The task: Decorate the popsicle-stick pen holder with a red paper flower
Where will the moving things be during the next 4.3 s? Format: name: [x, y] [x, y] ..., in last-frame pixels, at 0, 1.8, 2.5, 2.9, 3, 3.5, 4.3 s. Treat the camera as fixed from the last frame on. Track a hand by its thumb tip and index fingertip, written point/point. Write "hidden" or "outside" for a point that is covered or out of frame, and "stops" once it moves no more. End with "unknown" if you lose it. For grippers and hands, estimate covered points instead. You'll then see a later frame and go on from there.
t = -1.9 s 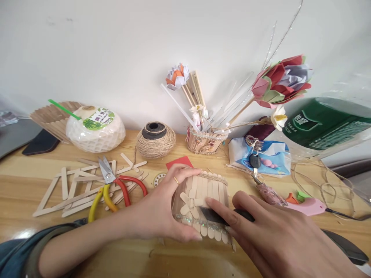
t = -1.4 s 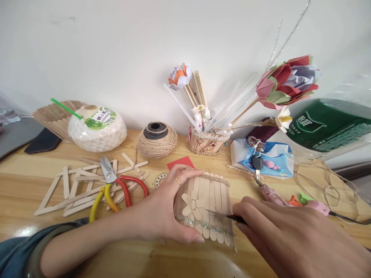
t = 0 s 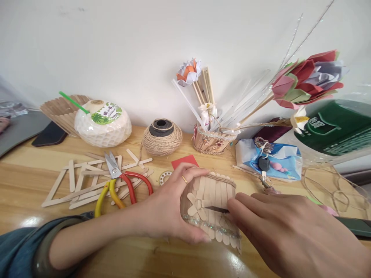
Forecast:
black utility knife: [223, 210] [221, 212] [224, 212] [327, 198] [325, 197] [309, 190] [332, 192]
right hand: [252, 210]/[245, 230] [254, 215]/[239, 227] [239, 206]/[245, 228] [241, 213]/[243, 224] [241, 214]/[240, 222] [245, 217]/[234, 217] [241, 212]/[236, 215]

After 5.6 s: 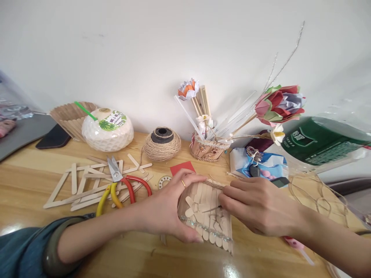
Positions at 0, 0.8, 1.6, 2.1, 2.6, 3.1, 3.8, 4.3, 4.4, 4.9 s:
popsicle-stick pen holder with wooden flowers: [207, 212] [215, 235] [215, 235] [211, 232] [217, 227] stops
black utility knife: [278, 183] [238, 225] [253, 207] [230, 232] [228, 237] [226, 242] [226, 238] [227, 239] [230, 237] [222, 234]
left hand: [193, 243]/[206, 179] [211, 210]/[219, 195] [182, 167]/[168, 193] [202, 259]/[210, 180] [224, 276]/[205, 187] [220, 272]/[204, 186] stops
right hand: [230, 201]/[225, 207] [267, 235]/[237, 217] [259, 218]/[249, 219] [238, 232]/[230, 244] unknown

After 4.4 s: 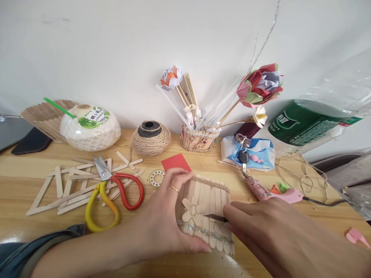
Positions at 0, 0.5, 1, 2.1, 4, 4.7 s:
popsicle-stick pen holder with wooden flowers: [205, 211] [206, 210] [206, 212] [205, 210] [210, 228] [210, 214]
black utility knife: [220, 219] [213, 218] [211, 220] [210, 218] hidden [260, 239]
left hand: [211, 254]/[193, 175] [210, 254]/[194, 175] [208, 255]/[193, 176] [205, 251]/[193, 176] [202, 267]/[199, 179] [166, 228]/[182, 147]
right hand: [242, 226]/[238, 245] [238, 231]/[228, 235] [245, 235]/[237, 250] [243, 233]/[232, 237] unknown

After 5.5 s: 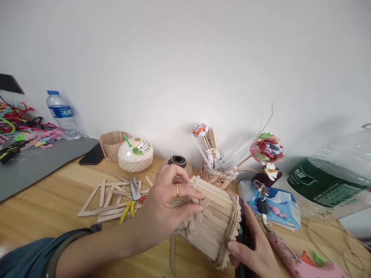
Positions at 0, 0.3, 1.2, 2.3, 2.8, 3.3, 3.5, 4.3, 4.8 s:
popsicle-stick pen holder with wooden flowers: [210, 220] [209, 227] [210, 230] [210, 225] [211, 225] [213, 221] [211, 221] [211, 238] [211, 239]
black utility knife: [242, 238] [244, 241] [245, 247] [246, 252] [246, 253] [249, 253] [250, 250] [245, 253] [245, 252]
left hand: [199, 203]/[207, 199] [195, 192]/[194, 201] [208, 209]/[205, 219] [197, 198]/[196, 210] [214, 225]/[214, 225] [212, 219]/[206, 230] [183, 188]/[185, 195] [219, 225]/[216, 222] [216, 224]/[208, 228]
right hand: [229, 232]/[226, 195] [229, 237]/[229, 200] [221, 245]/[228, 201] [218, 244]/[231, 200] [218, 243]/[230, 200] [220, 239]/[234, 199] [224, 233]/[233, 198] [223, 244]/[223, 203] [222, 243]/[224, 203]

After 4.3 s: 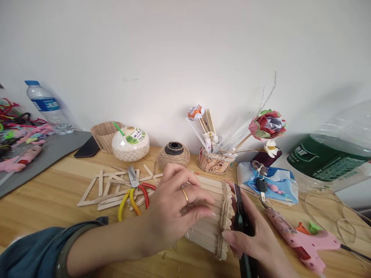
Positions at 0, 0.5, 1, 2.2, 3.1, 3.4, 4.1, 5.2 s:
popsicle-stick pen holder with wooden flowers: [209, 217] [209, 218] [210, 213] [210, 208] [206, 215] [209, 213] [212, 207] [208, 197]
black utility knife: [243, 229] [243, 227] [245, 225] [247, 225] [244, 224] [246, 225] [251, 247] [298, 228]
left hand: [216, 204]/[213, 202] [213, 204]/[205, 208] [205, 195]/[200, 208] [197, 201]/[199, 214] [194, 172]/[191, 183] [178, 153]/[176, 175] [196, 198]/[197, 199] [199, 188]/[203, 185]
right hand: [220, 222]/[222, 184] [220, 221]/[222, 184] [222, 216]/[223, 183] [221, 215]/[227, 182] [223, 220]/[225, 183] [231, 217]/[225, 184] [234, 208]/[225, 190] [302, 176]/[279, 166]

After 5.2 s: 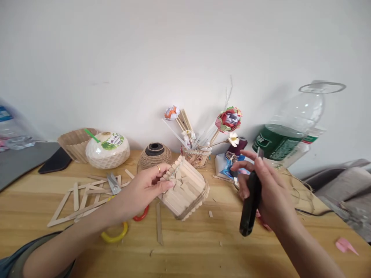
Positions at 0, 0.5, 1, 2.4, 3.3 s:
popsicle-stick pen holder with wooden flowers: [184, 188] [182, 170] [178, 165] [162, 166] [180, 176]
black utility knife: [251, 198] [329, 200] [275, 175] [256, 174] [256, 174]
red paper square: [173, 187] [173, 187] [173, 187] [175, 188] [208, 253]
left hand: [176, 181]/[181, 178] [170, 177]/[181, 173] [169, 168]/[173, 166] [152, 165]/[161, 159] [173, 180]/[182, 176]
right hand: [251, 157]/[239, 152] [355, 178]/[358, 189] [298, 159]/[289, 157] [170, 193]/[171, 181] [211, 248]/[196, 229]

